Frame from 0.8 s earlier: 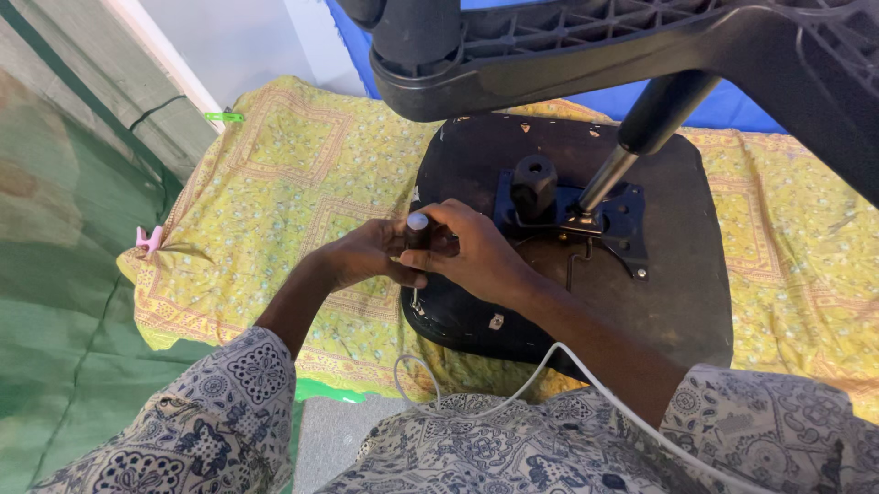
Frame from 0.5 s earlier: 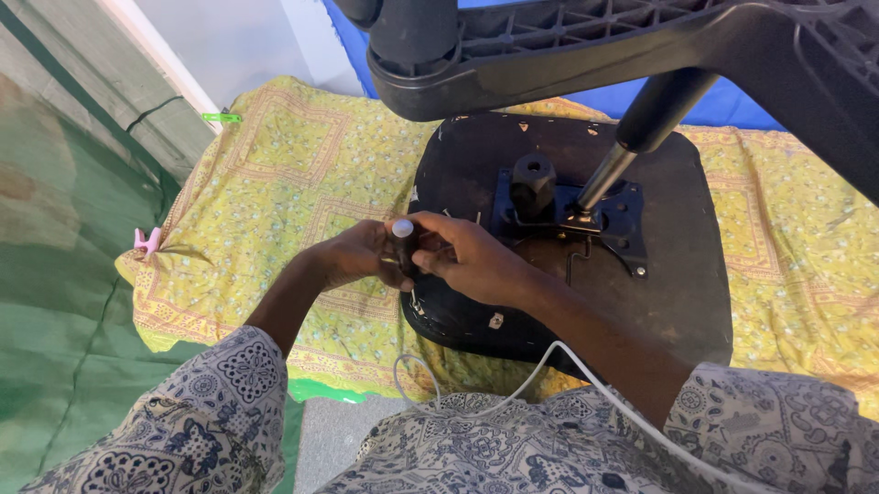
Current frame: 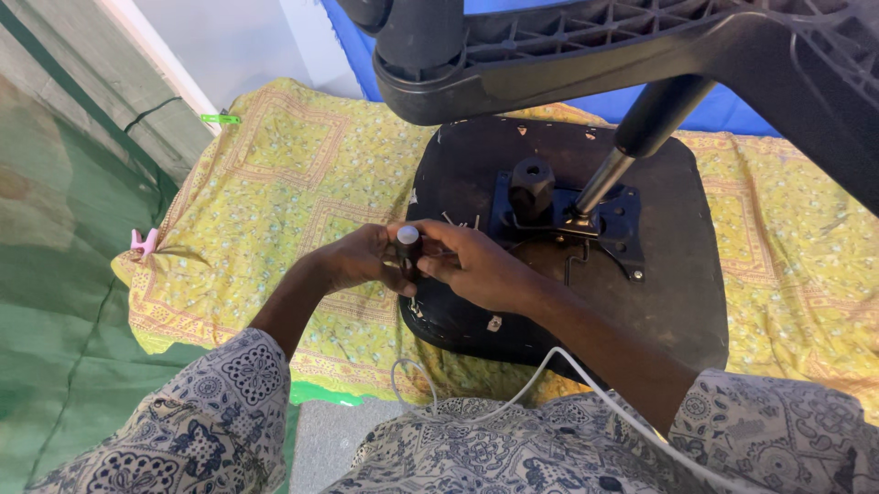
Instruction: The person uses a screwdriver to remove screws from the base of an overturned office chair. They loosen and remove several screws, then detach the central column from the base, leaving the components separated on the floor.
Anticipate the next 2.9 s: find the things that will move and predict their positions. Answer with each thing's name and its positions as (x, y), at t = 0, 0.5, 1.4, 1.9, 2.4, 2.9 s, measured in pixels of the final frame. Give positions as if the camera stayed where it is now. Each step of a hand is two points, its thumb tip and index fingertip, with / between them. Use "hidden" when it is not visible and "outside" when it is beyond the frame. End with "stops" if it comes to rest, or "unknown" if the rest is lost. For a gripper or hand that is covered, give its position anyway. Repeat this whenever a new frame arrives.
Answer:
right hand: (419, 264)/(396, 231) (421, 267)/(395, 231) (411, 266)/(411, 237) (408, 277)/(406, 246) (419, 268)/(403, 246) (415, 260)/(403, 234)

